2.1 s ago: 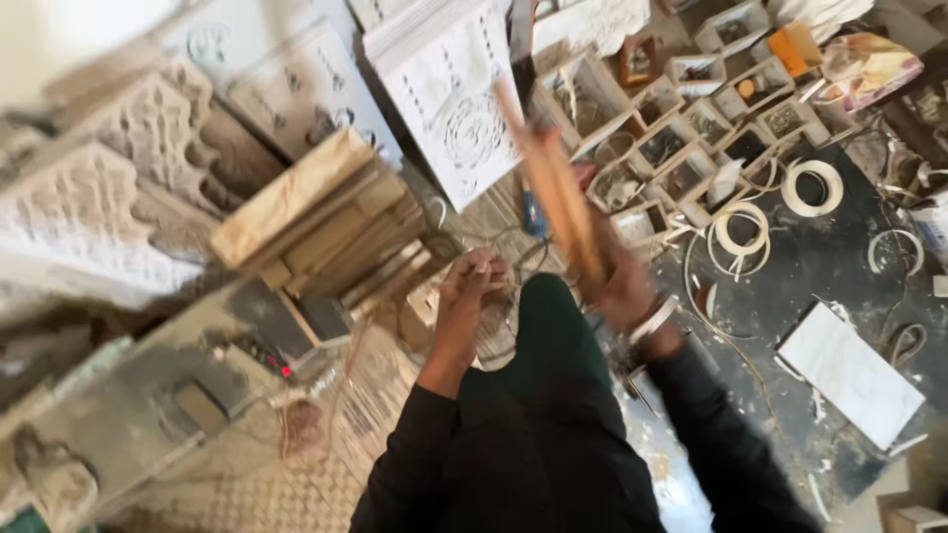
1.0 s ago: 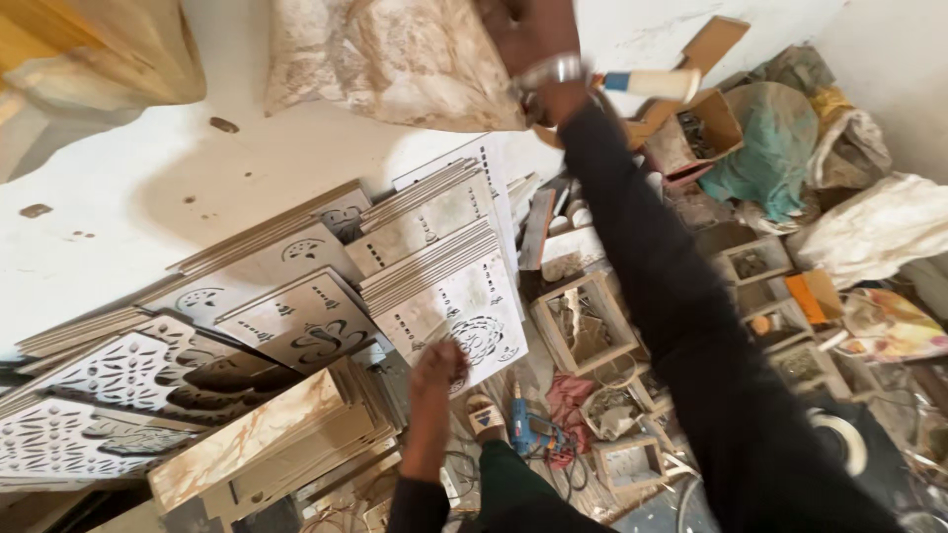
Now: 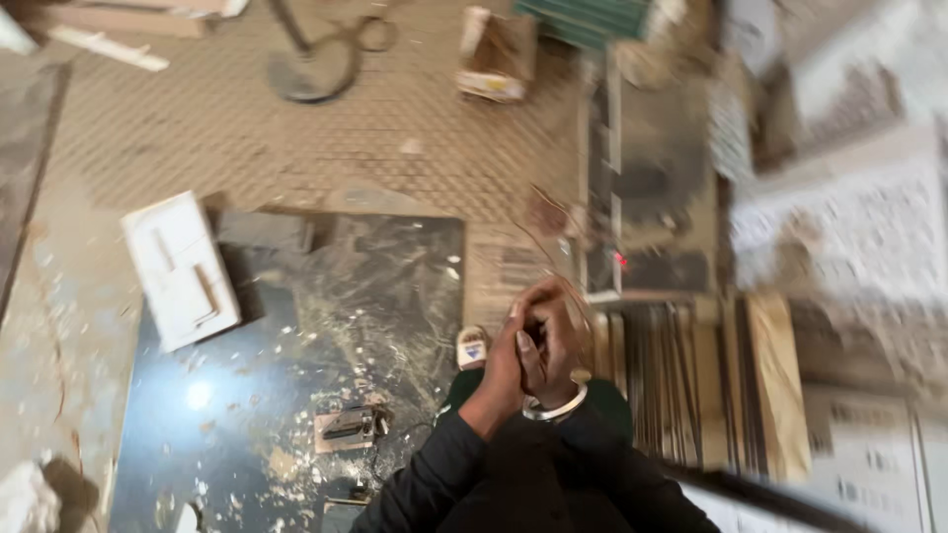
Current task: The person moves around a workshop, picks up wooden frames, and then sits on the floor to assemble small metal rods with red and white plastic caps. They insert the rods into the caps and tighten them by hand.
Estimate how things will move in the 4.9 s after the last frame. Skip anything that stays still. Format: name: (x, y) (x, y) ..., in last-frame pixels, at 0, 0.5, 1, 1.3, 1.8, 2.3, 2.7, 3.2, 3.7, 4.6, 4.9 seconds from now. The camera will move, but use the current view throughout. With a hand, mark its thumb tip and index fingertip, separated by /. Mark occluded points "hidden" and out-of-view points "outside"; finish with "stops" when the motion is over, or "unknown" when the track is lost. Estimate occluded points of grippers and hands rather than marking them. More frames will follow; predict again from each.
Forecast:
left hand: (519, 314)/(544, 287) (257, 208)/(256, 170) outside outside outside outside outside outside outside outside outside
right hand: (522, 321)/(521, 303) (262, 151)/(243, 123) outside outside outside outside outside outside outside outside outside

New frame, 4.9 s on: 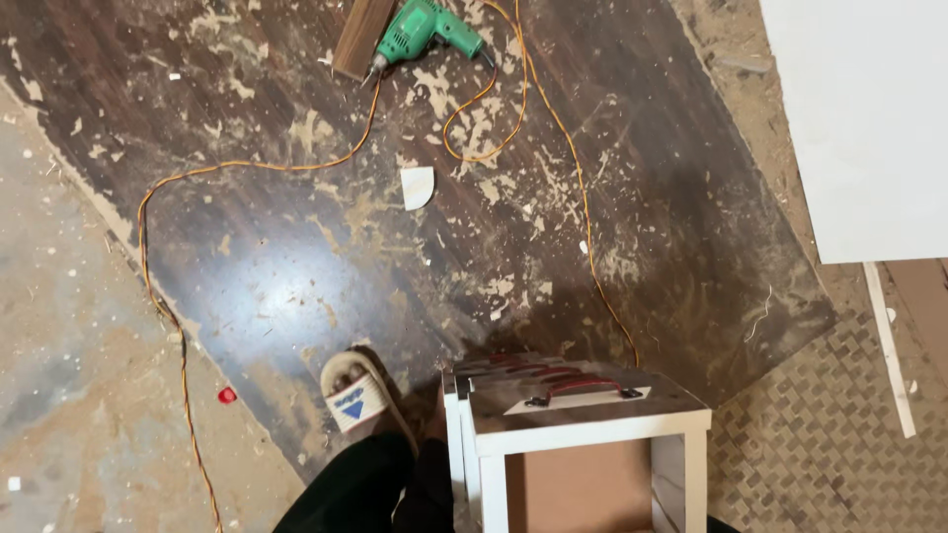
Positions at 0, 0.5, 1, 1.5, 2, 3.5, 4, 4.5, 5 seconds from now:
stack of white wooden drawer frames: (575, 452) (577, 443) (621, 466) outside hidden outside outside outside outside
left hand: (448, 343)/(470, 348) (448, 349)/(467, 352) (429, 320)/(458, 323) outside unknown
right hand: (548, 287)/(528, 296) (545, 315)/(527, 318) (577, 281)/(546, 281) outside unknown

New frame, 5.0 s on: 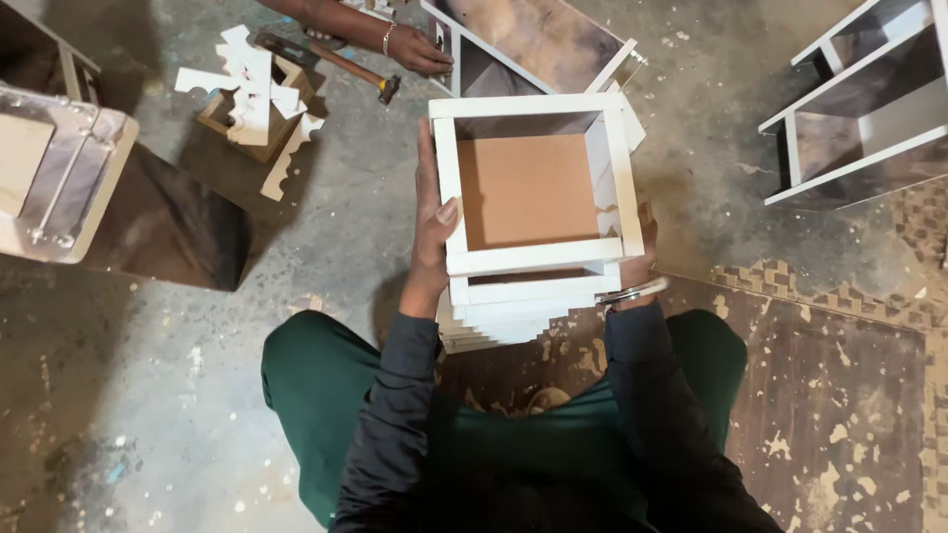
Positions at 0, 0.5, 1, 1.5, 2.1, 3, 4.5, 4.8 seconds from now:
stack of white wooden drawer frames: (530, 215) (530, 228) (529, 219) (503, 233) stops
left hand: (456, 210)/(425, 126) (457, 239)/(430, 153) (451, 234)/(433, 153) (432, 219)/(414, 145) (419, 185)/(405, 133) (525, 236)/(529, 213) outside unknown
right hand: (605, 209)/(614, 194) (623, 221)/(617, 210) (601, 249)/(628, 225) (669, 243)/(642, 167) (685, 222)/(665, 162) (577, 223)/(601, 170) unknown

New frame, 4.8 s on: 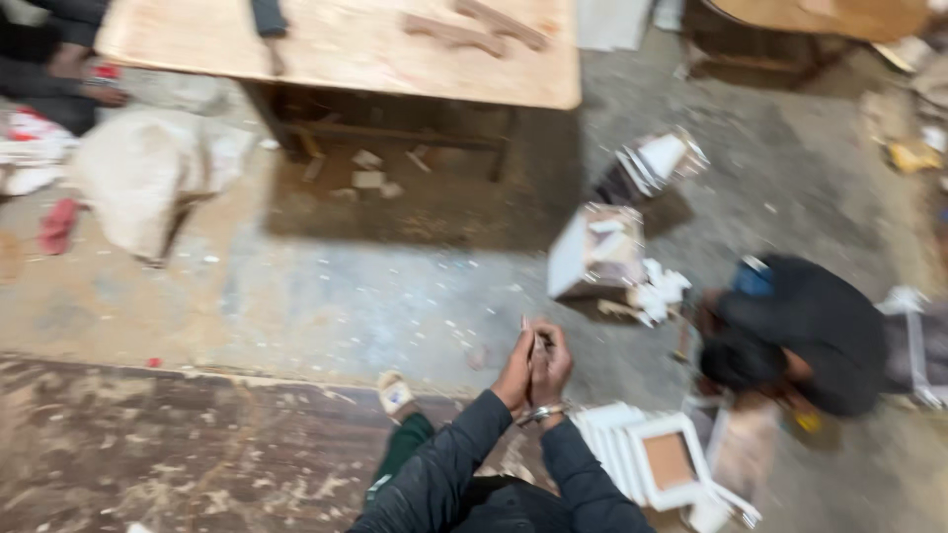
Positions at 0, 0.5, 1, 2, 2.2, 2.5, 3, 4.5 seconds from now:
black smartphone: (268, 16) (268, 16) (268, 16) (182, 19) stops
curved brown wooden piece: (275, 56) (275, 56) (275, 56) (275, 56) (226, 20) (256, 24) outside outside
curved brown wooden piece: (452, 34) (452, 34) (452, 34) (319, 61) (298, 64) (298, 64) (342, 41) outside
curved brown wooden piece: (499, 21) (499, 21) (499, 21) (369, 61) (315, 44) (334, 52) (392, 31) (421, 17)
left hand: (528, 320)/(556, 318) (366, 214)/(396, 208) (294, 90)/(265, 87) (222, 63)/(166, 29) (262, 78)/(214, 51) (303, 85)/(259, 59) (360, 84)/(316, 35) (300, 27)/outside
right hand: (534, 326)/(531, 322) (429, 212)/(439, 200) (469, 84)/(519, 24) (322, 51)/(343, 30) (311, 53)/(338, 23) (337, 83)/(355, 66) (403, 69)/(417, 45) (410, 53)/(430, 39)

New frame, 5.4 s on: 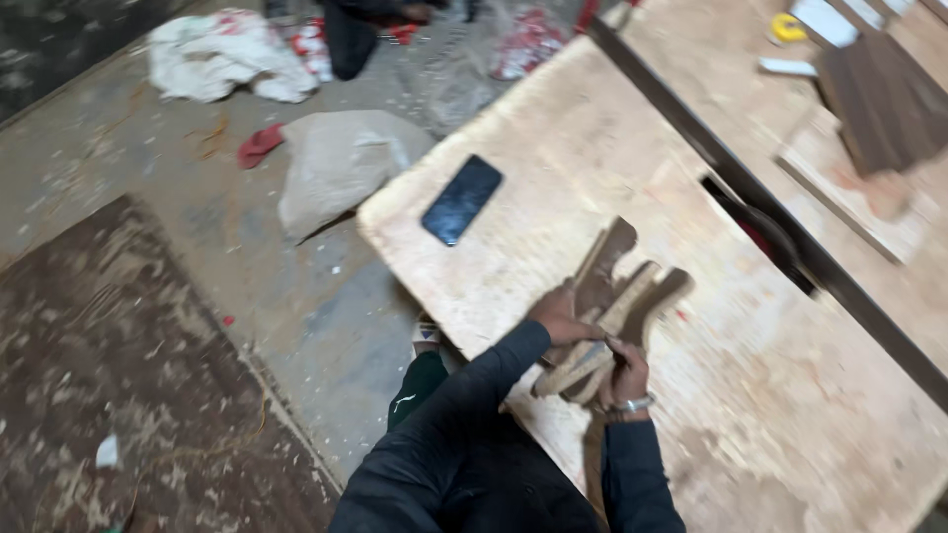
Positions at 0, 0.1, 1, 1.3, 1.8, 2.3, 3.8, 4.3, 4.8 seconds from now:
curved brown wooden piece: (595, 274) (586, 285) (388, 390) hidden hidden hidden hidden hidden hidden
curved brown wooden piece: (615, 314) (602, 320) (404, 418) hidden hidden hidden hidden hidden hidden
curved brown wooden piece: (640, 318) (626, 324) (422, 417) hidden hidden hidden hidden hidden hidden
left hand: (603, 336)/(568, 281) (591, 350)/(560, 287) (379, 456)/(391, 384) (347, 423)/(351, 399) (358, 407)/(353, 390) (526, 449)/(537, 434) (84, 262)/(154, 235) outside/(16, 135) outside/(39, 44)
right hand: (620, 324)/(613, 321) (595, 334)/(589, 326) (395, 415)/(447, 410) (449, 532)/outside outside outside (110, 246)/(120, 225) (244, 169)/(255, 168) (162, 81)/(178, 91)

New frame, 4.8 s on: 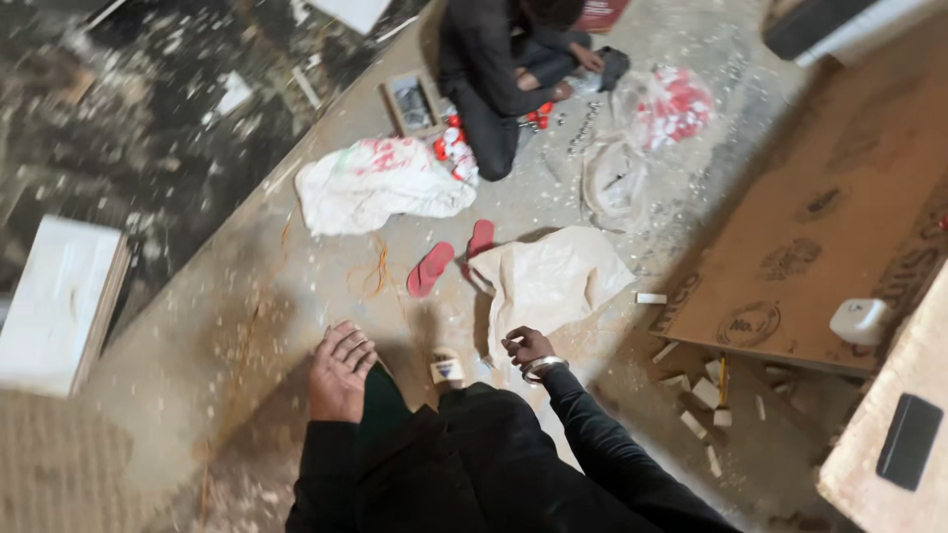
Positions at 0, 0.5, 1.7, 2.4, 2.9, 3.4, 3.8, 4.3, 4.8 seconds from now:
left hand: (326, 332)/(349, 321) (351, 156)/(373, 173) (324, 86)/(334, 98) (600, 73)/(597, 85) (629, 61)/(626, 71) (660, 127)/(657, 129) (633, 182)/(627, 182) (575, 170)/(566, 160) (594, 203)/(583, 190)
right hand: (488, 333)/(494, 332) (381, 181)/(386, 168) (527, 296)/(526, 293) (671, 206)/(669, 210) (826, 114)/(821, 115) (806, 2)/(799, 0) (687, 67)/(680, 65) (561, 161)/(552, 155) (545, 175)/(539, 165)

